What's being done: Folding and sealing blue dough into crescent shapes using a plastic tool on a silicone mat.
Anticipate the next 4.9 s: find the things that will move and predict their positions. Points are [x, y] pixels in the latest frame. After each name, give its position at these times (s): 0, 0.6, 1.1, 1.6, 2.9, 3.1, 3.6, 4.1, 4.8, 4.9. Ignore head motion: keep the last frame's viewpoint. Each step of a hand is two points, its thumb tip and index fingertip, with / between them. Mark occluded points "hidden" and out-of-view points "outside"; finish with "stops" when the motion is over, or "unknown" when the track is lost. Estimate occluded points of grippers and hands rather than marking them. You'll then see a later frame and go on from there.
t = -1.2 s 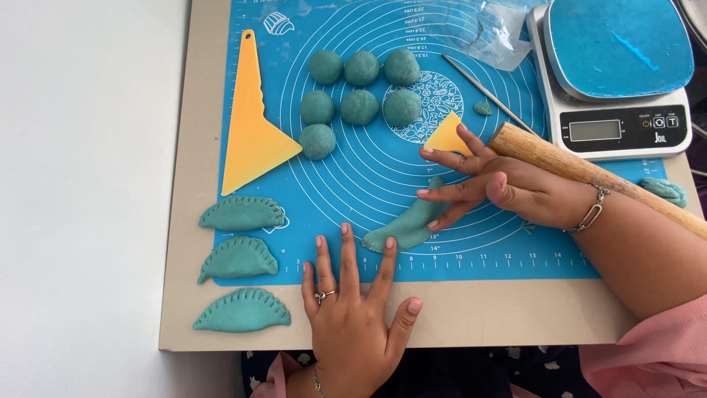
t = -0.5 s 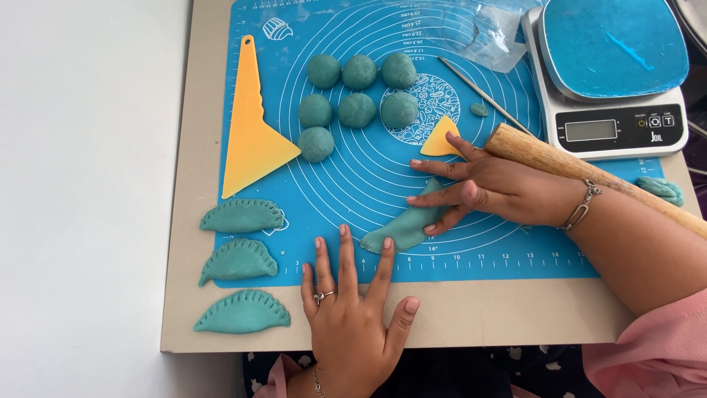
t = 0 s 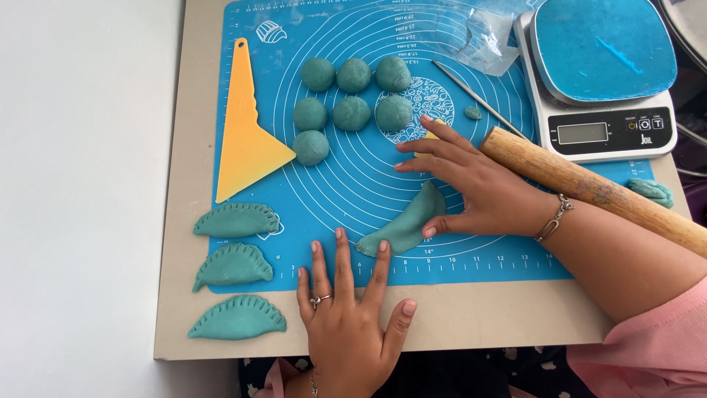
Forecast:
right hand: [421, 235]/[396, 171] [417, 234]/[393, 147] [415, 236]/[385, 165] [423, 222]/[393, 153] [417, 249]/[385, 176] [407, 244]/[381, 177] [427, 224]/[396, 169] [430, 223]/[402, 159] [435, 207]/[402, 145] [435, 207]/[406, 147]

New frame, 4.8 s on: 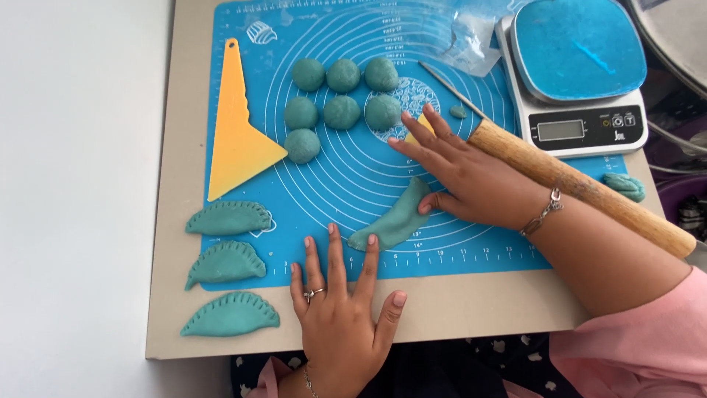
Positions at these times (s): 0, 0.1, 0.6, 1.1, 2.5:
right hand: [423, 204]/[391, 144] [423, 204]/[394, 145] [421, 179]/[412, 146] [414, 168]/[412, 127] [426, 149]/[416, 120]

